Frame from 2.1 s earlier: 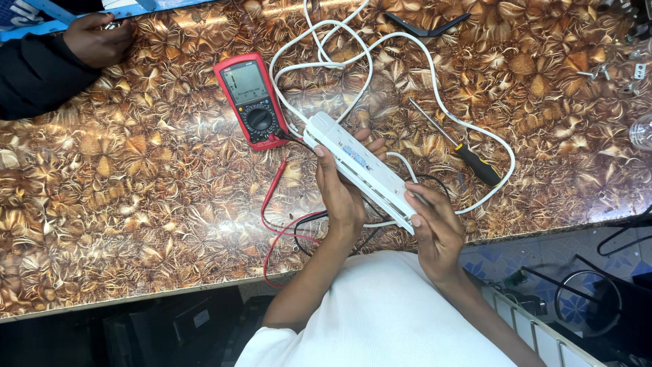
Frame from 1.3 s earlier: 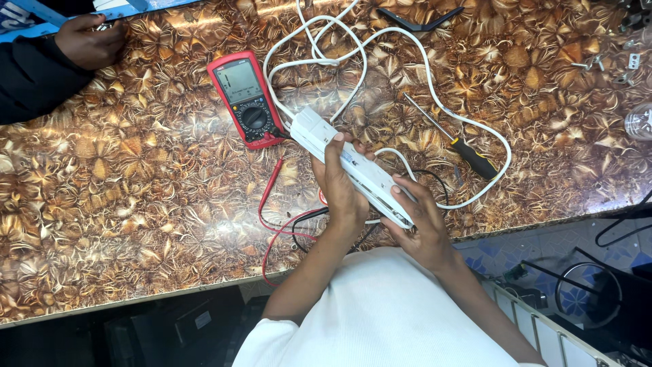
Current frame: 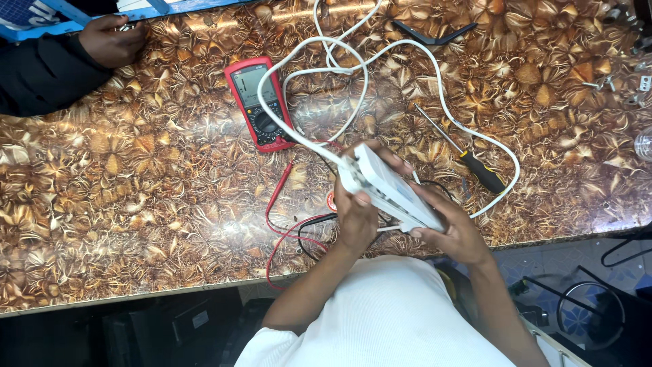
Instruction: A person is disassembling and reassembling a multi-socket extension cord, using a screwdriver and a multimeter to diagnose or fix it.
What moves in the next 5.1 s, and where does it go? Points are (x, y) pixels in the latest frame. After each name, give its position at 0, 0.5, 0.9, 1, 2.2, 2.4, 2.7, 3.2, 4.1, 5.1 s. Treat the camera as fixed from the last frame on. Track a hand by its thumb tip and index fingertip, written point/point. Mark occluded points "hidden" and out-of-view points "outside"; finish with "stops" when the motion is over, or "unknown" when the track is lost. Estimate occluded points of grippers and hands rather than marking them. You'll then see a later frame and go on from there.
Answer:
white multi-socket extension strip: (389, 191) (409, 207) (406, 209) (404, 209) (406, 225) (405, 227) (410, 231) (418, 228) (410, 230) (401, 251)
left hand: (360, 196)/(374, 143) (428, 226)/(405, 182) (419, 244)/(385, 163) (417, 244)/(379, 160) (405, 267)/(374, 189) (407, 271)/(379, 198) (414, 277)/(387, 198) (415, 270)/(393, 196) (413, 268)/(392, 200) (418, 272)/(428, 212)
right hand: (413, 234)/(412, 185) (435, 243)/(424, 182) (443, 226)/(421, 188) (439, 226)/(421, 189) (432, 249)/(415, 206) (430, 254)/(411, 209) (437, 256)/(418, 211) (442, 257)/(426, 210) (430, 254)/(416, 213) (424, 256)/(411, 226)

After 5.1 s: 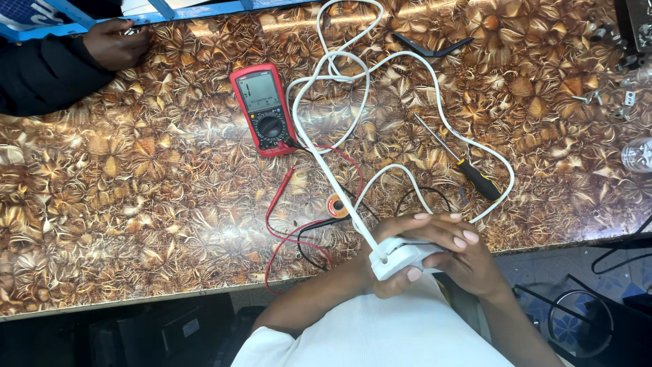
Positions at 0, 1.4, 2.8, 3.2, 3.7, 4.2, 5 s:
white multi-socket extension strip: (405, 256) (398, 233) (408, 229) (409, 222) (406, 221) (403, 221) (392, 208)
left hand: (424, 276)/(435, 217) (384, 233)/(401, 216) (390, 252)/(389, 194) (396, 240)/(386, 188) (385, 238)/(382, 188) (380, 243)/(381, 189) (362, 210)/(383, 178)
right hand: (426, 262)/(413, 232) (402, 252)/(416, 228) (405, 252)/(417, 209) (408, 243)/(420, 198) (411, 246)/(410, 202) (406, 246)/(405, 206) (388, 233)/(401, 198)

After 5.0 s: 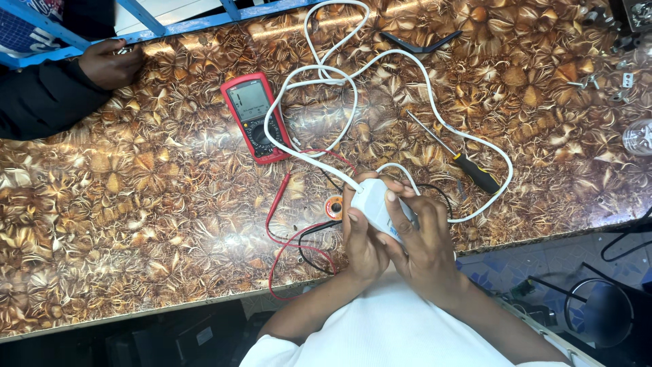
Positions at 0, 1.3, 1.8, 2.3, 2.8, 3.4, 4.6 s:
white multi-socket extension strip: (384, 210) (373, 203) (370, 202) (378, 198) (382, 201) (392, 219) (375, 198)
left hand: (352, 214)/(373, 180) (377, 167)/(357, 156) (360, 166)/(343, 161) (349, 176)/(354, 157) (356, 189)/(356, 170) (361, 170)/(367, 163) (326, 176)/(343, 149)
right hand: (382, 234)/(392, 199) (397, 234)/(389, 197) (384, 226)/(395, 198) (388, 223)/(399, 203) (398, 230)/(405, 221) (402, 209)/(384, 207) (406, 224)/(385, 196)

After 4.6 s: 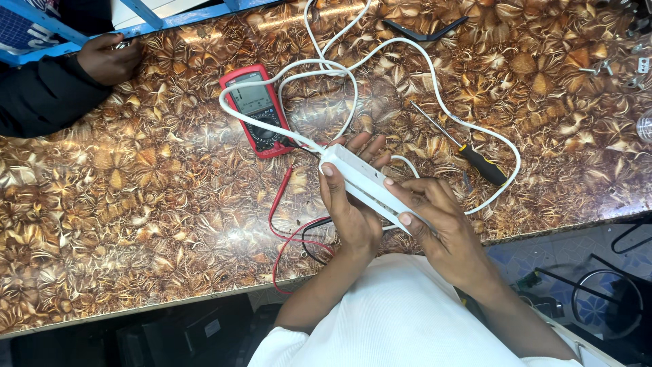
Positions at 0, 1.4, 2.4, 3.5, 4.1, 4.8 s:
white multi-socket extension strip: (375, 190) (370, 184) (381, 193) (377, 175) (371, 176) (364, 180)
left hand: (324, 168)/(342, 140) (325, 162)/(334, 147) (378, 161)/(383, 152) (355, 127)/(360, 126) (355, 134)/(368, 147) (348, 139)/(355, 143)
right hand: (408, 216)/(385, 187) (387, 205)/(388, 173) (406, 197)/(395, 193) (410, 176)/(402, 214) (397, 204)/(390, 169) (391, 214)/(385, 184)

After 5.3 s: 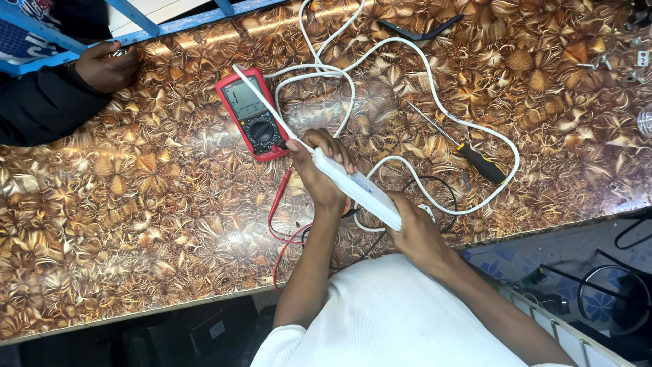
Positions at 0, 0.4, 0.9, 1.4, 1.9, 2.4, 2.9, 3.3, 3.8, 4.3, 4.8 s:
white multi-socket extension strip: (357, 189) (357, 194) (346, 199) (331, 197) (298, 219) (266, 227) (268, 211) (279, 201) (301, 210) (309, 202) (327, 210)
left hand: (286, 144)/(329, 153) (293, 147)/(328, 164) (299, 172)/(329, 164) (300, 155)/(323, 159) (298, 202)/(303, 198) (252, 212)/(258, 209) (260, 198)/(269, 192) (273, 188)/(286, 185) (294, 200)/(315, 196) (296, 191)/(330, 182) (319, 199)/(352, 163)
right hand: (392, 228)/(385, 199) (391, 228)/(385, 205) (356, 226)/(359, 210) (342, 212)/(342, 216) (328, 221)/(329, 241) (327, 263)/(327, 266) (329, 270)/(314, 245) (340, 269)/(325, 238) (347, 262)/(345, 261) (373, 235)/(368, 236) (485, 175)/(496, 156)

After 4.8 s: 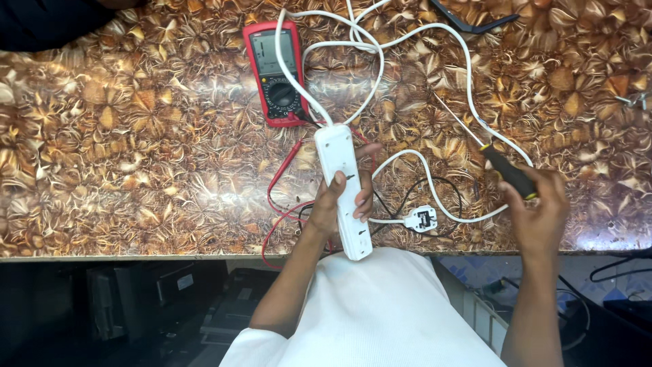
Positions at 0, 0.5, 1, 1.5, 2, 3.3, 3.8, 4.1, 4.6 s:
white multi-socket extension strip: (344, 191) (351, 191) (346, 194) (348, 199) (350, 201) (353, 204) (349, 203) stops
black and yellow screwdriver: (485, 147) (533, 217) (475, 216) (467, 216) (458, 217) (465, 204) (458, 205) (469, 194) (469, 193)
left hand: (341, 178)/(379, 146) (371, 174)/(355, 145) (360, 172)/(347, 138) (357, 171)/(349, 136) (361, 171)/(353, 137) (372, 174)/(362, 143) (367, 171)/(359, 143) stops
right hand: (505, 186)/(520, 169) (640, 262)/(613, 218) (574, 276)/(603, 256) (558, 283)/(593, 274) (524, 273)/(565, 275) (512, 249)/(532, 221) (517, 257)/(515, 255) (519, 258)/(540, 205) (539, 234)/(541, 207)

